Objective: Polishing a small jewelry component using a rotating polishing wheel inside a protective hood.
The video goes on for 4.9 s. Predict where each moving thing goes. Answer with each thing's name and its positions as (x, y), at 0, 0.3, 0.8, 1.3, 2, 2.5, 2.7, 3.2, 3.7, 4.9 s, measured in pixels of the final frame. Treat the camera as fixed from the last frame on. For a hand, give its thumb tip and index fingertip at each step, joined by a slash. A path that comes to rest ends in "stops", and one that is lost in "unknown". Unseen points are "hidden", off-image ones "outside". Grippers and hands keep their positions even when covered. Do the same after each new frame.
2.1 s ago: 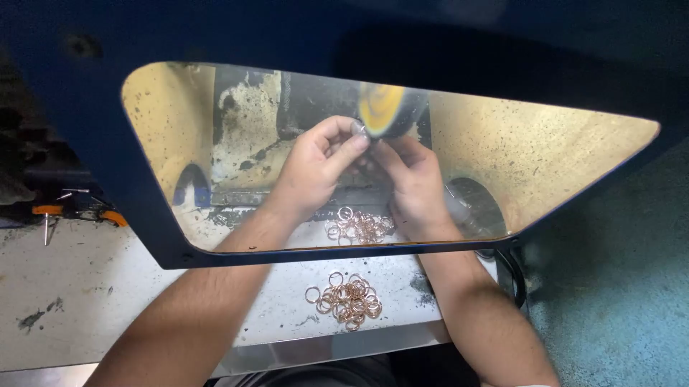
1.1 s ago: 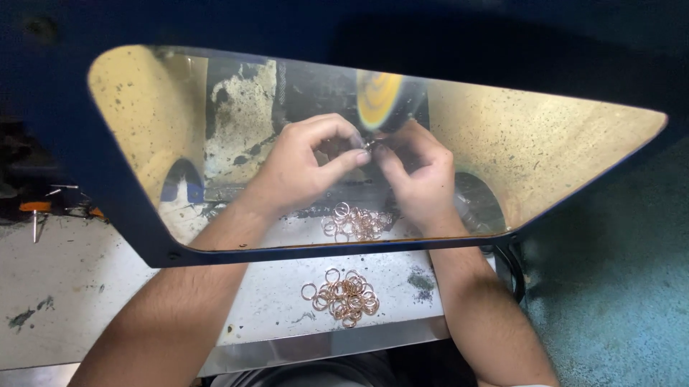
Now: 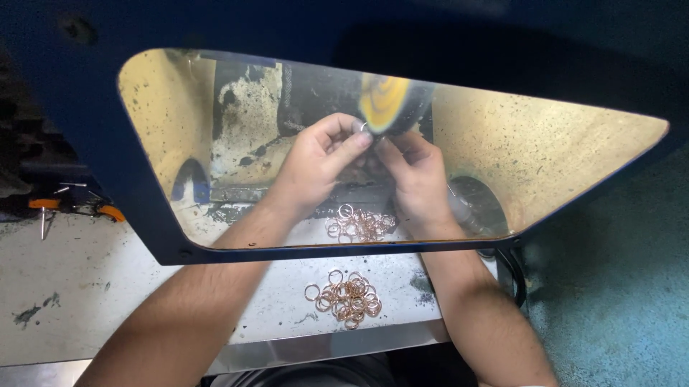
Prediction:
small rose-gold ring: (368, 130) (380, 138) (368, 133) (369, 139) (353, 137) (354, 143) (353, 145) (356, 154) (361, 157) (374, 163)
green polishing compound block: hidden hidden hidden hidden (348, 171) (364, 139) (366, 134) (371, 165) hidden hidden
left hand: (375, 139)/(376, 142) (376, 142)/(377, 148) (375, 139)/(375, 146) (378, 149)/(374, 152) (353, 145)/(351, 137) (360, 153)/(356, 145) (362, 160)/(356, 152) (366, 171)/(357, 162) (367, 169)/(360, 163) (365, 167)/(369, 156)
right hand: (370, 142)/(364, 142) (378, 143)/(375, 149) (381, 142)/(365, 151) (378, 150)/(366, 155) (357, 173)/(358, 145) (363, 154)/(372, 132) (366, 146)/(374, 128) (345, 172)/(353, 142) (371, 162)/(371, 139) (376, 164)/(382, 151)

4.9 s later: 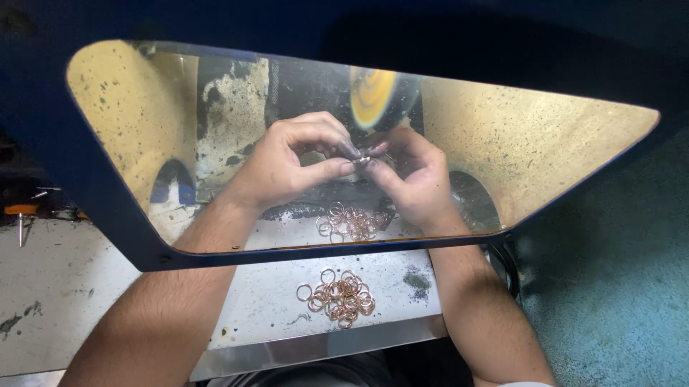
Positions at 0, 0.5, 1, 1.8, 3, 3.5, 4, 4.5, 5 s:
small rose-gold ring: (363, 159) (361, 158) (361, 155) (362, 154) (356, 126) (371, 141) (360, 128) (373, 150) (359, 130)
left hand: (353, 163)/(357, 153) (352, 162)/(356, 149) (352, 160)/(354, 148) (355, 160)/(353, 148) (351, 121)/(351, 120) (365, 145)/(362, 143) (353, 128)/(351, 131) (366, 151)/(357, 152) (353, 126)/(352, 129)
right hand: (366, 160)/(371, 147) (365, 160)/(371, 148) (361, 153)/(364, 143) (369, 149)/(370, 144) (363, 132)/(355, 131) (371, 138)/(364, 132) (363, 132)/(352, 122) (373, 147)/(372, 143) (363, 135)/(354, 134)

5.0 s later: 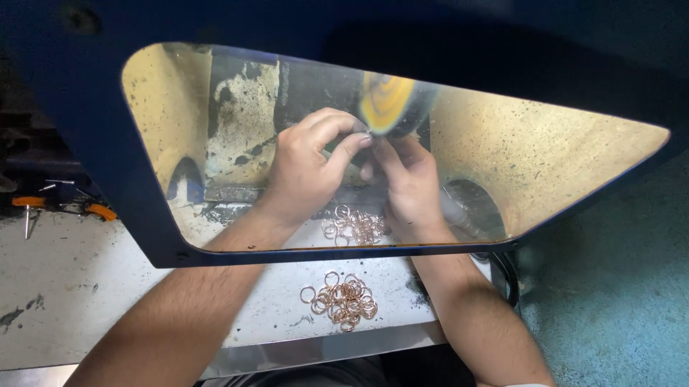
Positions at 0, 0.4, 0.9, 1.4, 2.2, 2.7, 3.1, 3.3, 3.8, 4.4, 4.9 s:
small rose-gold ring: (371, 134) (372, 133) (385, 155) (383, 154) (376, 142) (382, 146) stops
left hand: (367, 130)/(366, 133) (365, 130)/(364, 131) (381, 150)/(380, 152) (379, 152)/(374, 152) (371, 140)/(375, 140) (375, 145)/(379, 148) stops
right hand: (375, 139)/(365, 138) (374, 138)/(365, 134) (384, 161)/(387, 156) (383, 157)/(385, 153) (374, 145)/(376, 134) (382, 147)/(383, 138) stops

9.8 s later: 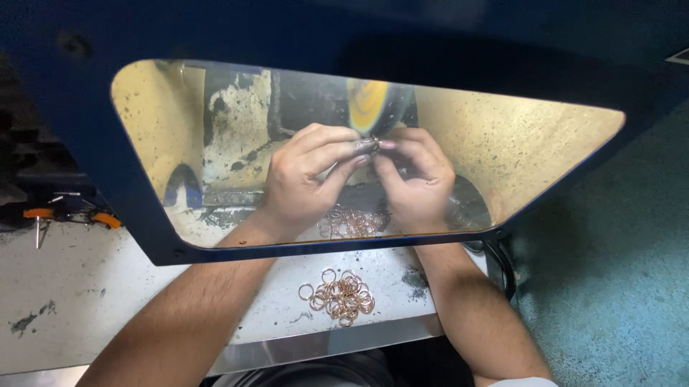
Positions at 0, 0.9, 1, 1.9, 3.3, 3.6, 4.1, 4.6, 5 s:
small rose-gold ring: (375, 145) (372, 145) (373, 143) (376, 146) (370, 146) (369, 153) (358, 135) (352, 200) (353, 204)
left hand: (367, 149)/(369, 149) (364, 149)/(365, 148) (365, 149)/(366, 150) (365, 151)/(369, 153) (363, 149)/(365, 150) (365, 154)/(363, 146) (354, 136)/(355, 133) (348, 157)/(345, 150) (349, 141)/(343, 144)
right hand: (376, 148)/(379, 142) (371, 148)/(373, 143) (373, 145)/(377, 141) (376, 150)/(379, 144) (367, 147)/(371, 141) (375, 154)/(373, 149) (363, 141)/(358, 141) (353, 206)/(349, 200) (360, 203)/(351, 203)

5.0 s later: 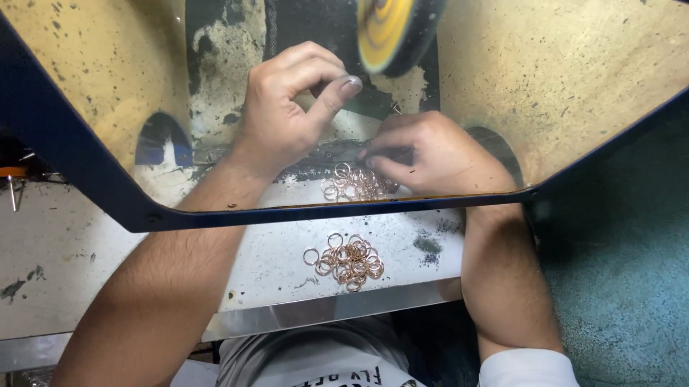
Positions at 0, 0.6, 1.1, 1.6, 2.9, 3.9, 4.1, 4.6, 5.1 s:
small rose-gold ring: (311, 256) (311, 255) (301, 226) (379, 98) (367, 105) stops
left hand: (358, 82)/(351, 87) (366, 85)/(358, 90) (369, 98)/(361, 102) (369, 118)/(367, 97) (357, 105)/(362, 97) (359, 107)/(361, 94) (363, 111)/(363, 98) (359, 109)/(360, 97) (362, 115)/(361, 103)
right hand: (369, 160)/(359, 161) (323, 260)/(317, 234) (297, 238)/(303, 222) (373, 94)/(371, 80) (374, 105)/(373, 97) (375, 102)/(375, 96) (378, 101)/(378, 97) (376, 100)/(378, 96) (374, 101)/(373, 86)

